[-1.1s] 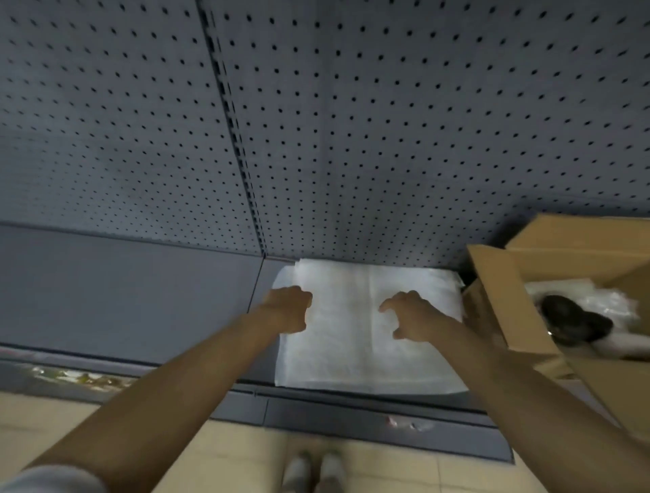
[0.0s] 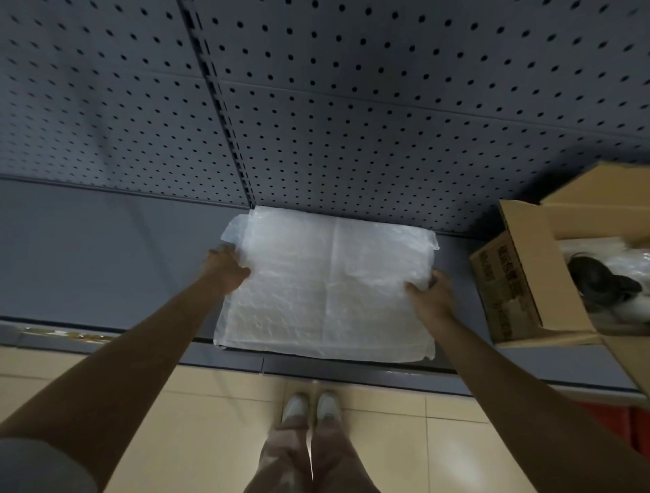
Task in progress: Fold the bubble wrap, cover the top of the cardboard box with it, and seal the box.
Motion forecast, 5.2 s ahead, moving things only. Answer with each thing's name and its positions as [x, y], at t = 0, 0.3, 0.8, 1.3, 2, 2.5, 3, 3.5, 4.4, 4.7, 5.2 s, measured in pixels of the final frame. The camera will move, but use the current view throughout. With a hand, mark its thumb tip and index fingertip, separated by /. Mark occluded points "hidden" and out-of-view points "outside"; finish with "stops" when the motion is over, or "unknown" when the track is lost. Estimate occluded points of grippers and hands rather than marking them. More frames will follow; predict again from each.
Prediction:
white bubble wrap sheet: [330, 285] [327, 288] [318, 289] [322, 265] [315, 306] [321, 285] [329, 259] [469, 202] outside outside outside
left hand: [247, 269]/[229, 248] [250, 273]/[240, 265] [276, 264]/[286, 261] [303, 217]/[335, 235] [273, 299]/[282, 293] [253, 276]/[261, 263] [245, 246]/[253, 237] [357, 174]/[367, 163] [605, 267]/[610, 253] [607, 261]/[592, 229] outside/[647, 211]
right hand: [401, 286]/[421, 279] [400, 286]/[413, 283] [372, 269]/[373, 263] [297, 281]/[320, 242] [353, 349]/[358, 283] [390, 285]/[386, 279] [419, 245]/[411, 246] [606, 188]/[588, 192] outside outside outside

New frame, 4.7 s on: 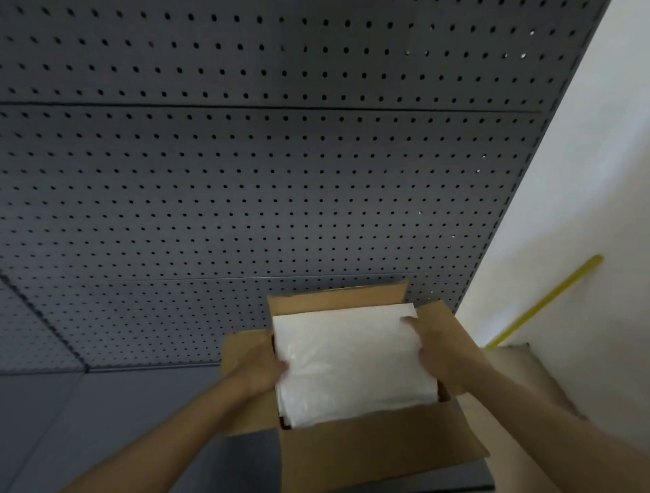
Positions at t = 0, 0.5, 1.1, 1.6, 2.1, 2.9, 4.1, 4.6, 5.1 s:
left hand: [288, 362]/[291, 338] [333, 382]/[320, 319] [315, 419]/[321, 344] [325, 419]/[347, 353] [312, 413]/[341, 359] [335, 412]/[332, 374] outside/[353, 401] [352, 390]/[346, 391] [334, 369]/[322, 361]
right hand: [415, 334]/[409, 318] [381, 373]/[365, 330] [382, 405]/[358, 344] [375, 414]/[356, 346] [393, 383]/[379, 344] [405, 336]/[410, 341] [413, 384]/[412, 399] [414, 335]/[407, 359] [406, 375]/[399, 358]

